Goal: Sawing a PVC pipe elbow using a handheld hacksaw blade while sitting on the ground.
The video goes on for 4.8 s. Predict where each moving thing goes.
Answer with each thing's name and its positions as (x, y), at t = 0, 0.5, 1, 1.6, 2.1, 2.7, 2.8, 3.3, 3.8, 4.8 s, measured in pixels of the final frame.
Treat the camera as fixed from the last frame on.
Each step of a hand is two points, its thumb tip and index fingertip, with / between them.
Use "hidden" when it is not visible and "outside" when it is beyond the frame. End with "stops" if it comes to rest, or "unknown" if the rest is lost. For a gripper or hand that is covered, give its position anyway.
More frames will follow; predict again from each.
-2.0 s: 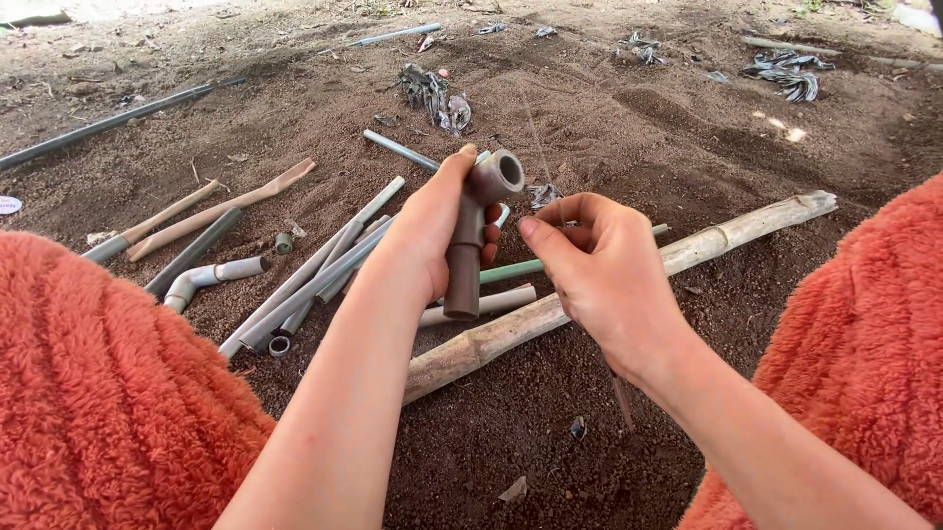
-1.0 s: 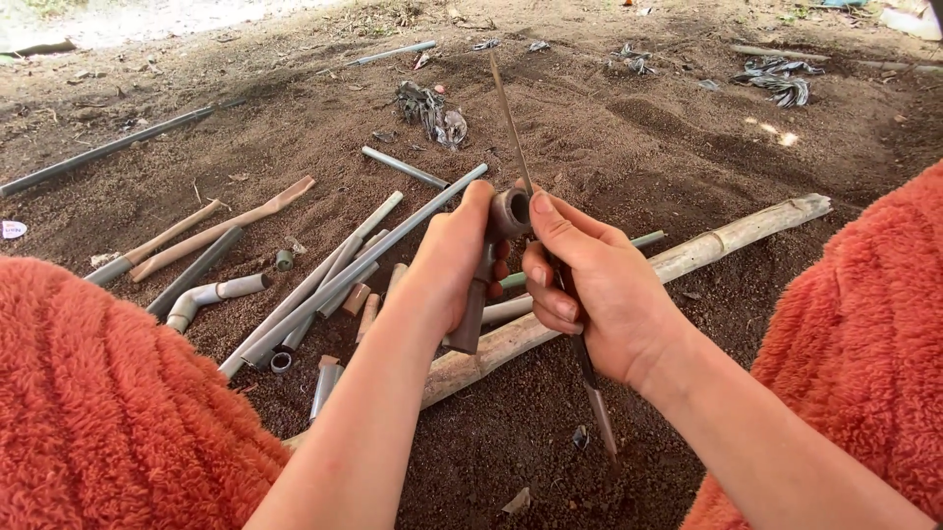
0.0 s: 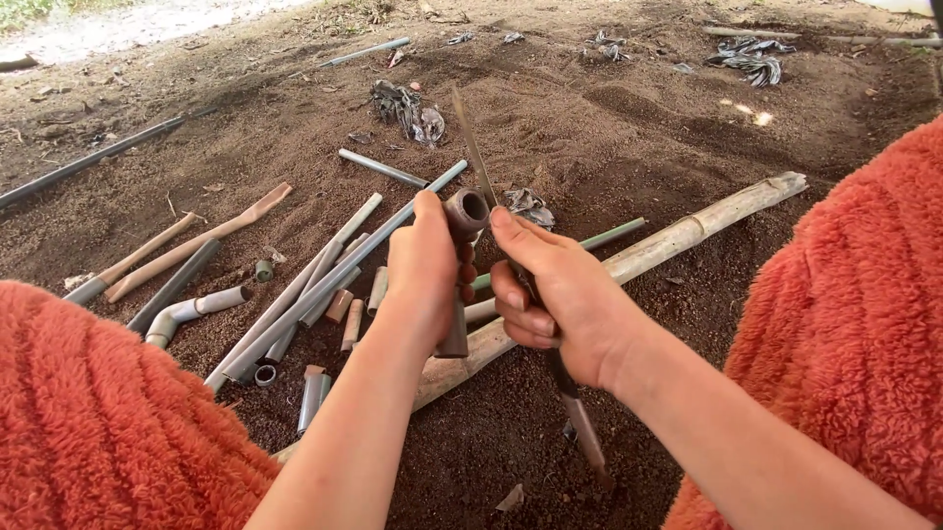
brown-gray PVC elbow with pipe stub: (461, 258) (457, 269) (485, 291) (449, 262) (456, 258) (484, 246) (485, 246) (466, 245) (459, 236) (488, 207)
hacksaw blade with taped handle: (525, 280) (525, 273) (550, 269) (507, 257) (488, 224) (491, 217) (492, 219) (481, 242) (472, 239) (527, 219)
left hand: (438, 201)/(472, 237) (439, 202)/(480, 240) (465, 230)/(504, 276) (428, 199)/(467, 237) (424, 187)/(462, 222) (433, 205)/(480, 241) (434, 206)/(477, 246) (412, 207)/(451, 242) (402, 199)/(434, 235) (426, 166)/(488, 198)
right hand: (504, 199)/(483, 239) (507, 204)/(472, 211) (518, 216)/(500, 269) (492, 203)/(453, 200) (473, 214)/(453, 196) (469, 210)/(467, 208) (467, 211)/(468, 209) (454, 216)/(433, 214) (449, 216)/(424, 202) (522, 155)/(494, 203)

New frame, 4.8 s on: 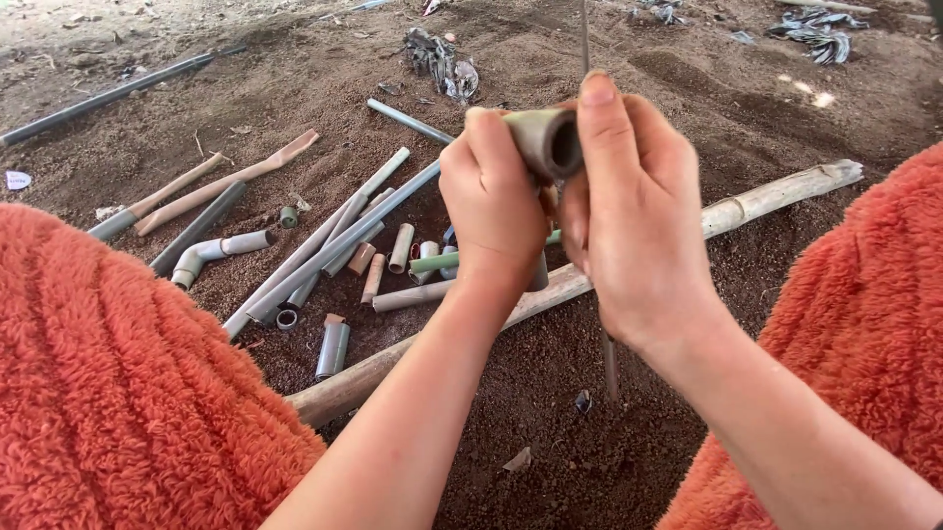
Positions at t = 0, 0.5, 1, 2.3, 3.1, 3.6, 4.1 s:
brown-gray PVC elbow with pipe stub: (542, 162) (533, 156) (512, 147) (478, 198) (488, 203) (470, 211) (454, 210)
hacksaw blade with taped handle: (595, 169) (581, 156) (562, 164) (521, 187) (518, 194) (569, 199) (518, 189)
left hand: (483, 111)/(542, 153) (475, 123)/(529, 172) (468, 117)/(513, 170) (460, 118)/(497, 160) (466, 131)/(500, 172) (485, 132)/(505, 183) (472, 132)/(490, 183)
right hand: (601, 94)/(558, 151) (569, 104)/(561, 166) (549, 128)/(538, 163) (500, 171)/(503, 108) (507, 156)/(498, 108) (571, 115)/(515, 139) (501, 179)/(490, 124)

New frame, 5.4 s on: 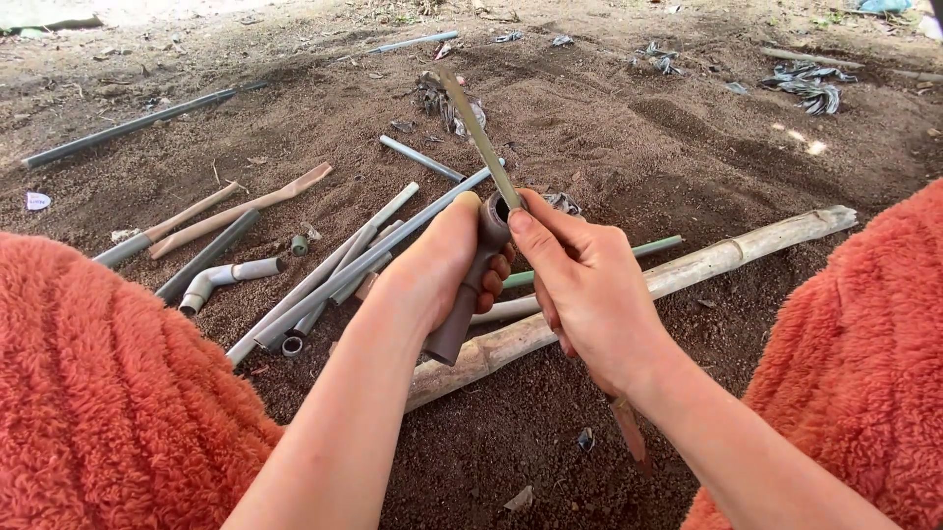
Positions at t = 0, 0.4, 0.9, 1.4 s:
brown-gray PVC elbow with pipe stub: (477, 271) (474, 277) (504, 266) (496, 229)
left hand: (476, 203)/(503, 250) (484, 210)/(503, 254) (474, 196)/(518, 237) (444, 187)/(487, 224)
right hand: (522, 223)/(502, 201) (522, 225)/(502, 204) (535, 211)/(513, 189) (524, 202)/(492, 178)

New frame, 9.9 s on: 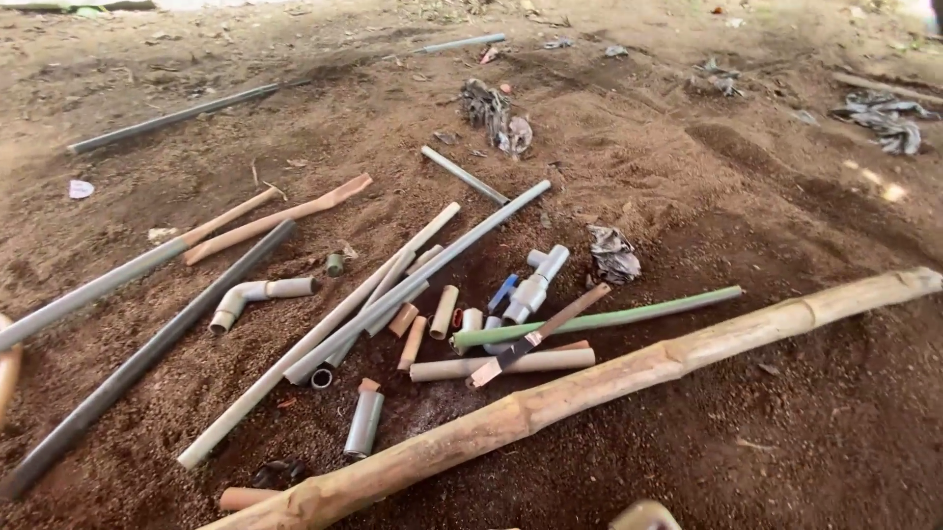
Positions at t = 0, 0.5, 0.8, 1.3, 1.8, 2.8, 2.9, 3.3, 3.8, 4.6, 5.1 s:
brown-gray PVC elbow with pipe stub: hidden (599, 518) (498, 479) (478, 481) (422, 493) (468, 292) (494, 318) (499, 338) (512, 370) (505, 369) (533, 391)
hacksaw blade with taped handle: (539, 334) (539, 334) (539, 334) (539, 334) (551, 352) (575, 331) (603, 355) (656, 329) (555, 370) (581, 361) (588, 350)

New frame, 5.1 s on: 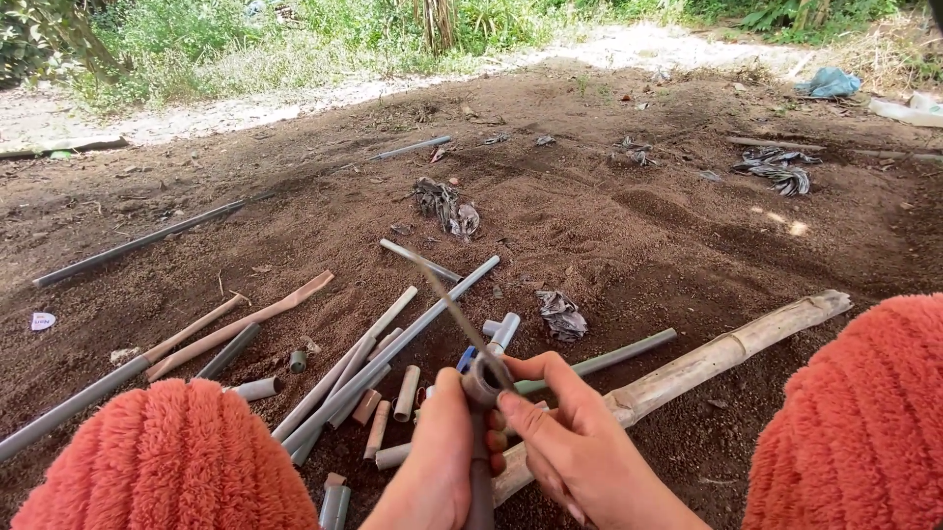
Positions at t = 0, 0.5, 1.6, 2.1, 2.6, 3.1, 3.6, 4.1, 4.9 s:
brown-gray PVC elbow with pipe stub: (479, 439) (466, 440) hidden hidden hidden (491, 437) (505, 444) (481, 438) (477, 439)
hacksaw blade with taped handle: (513, 395) (508, 407) (509, 393) (523, 388) (511, 397) (524, 373) (539, 370) (507, 397) (512, 388)
left hand: (458, 379)/(496, 394) (471, 382)/(487, 413) unknown
right hand: (513, 396)/(497, 382) (507, 402)/(487, 377) (504, 394)/(485, 369) (513, 398)/(498, 388) (508, 405)/(487, 370) (522, 384)/(499, 382) (535, 376)/(513, 396) (507, 392)/(481, 380) (504, 394)/(495, 389)

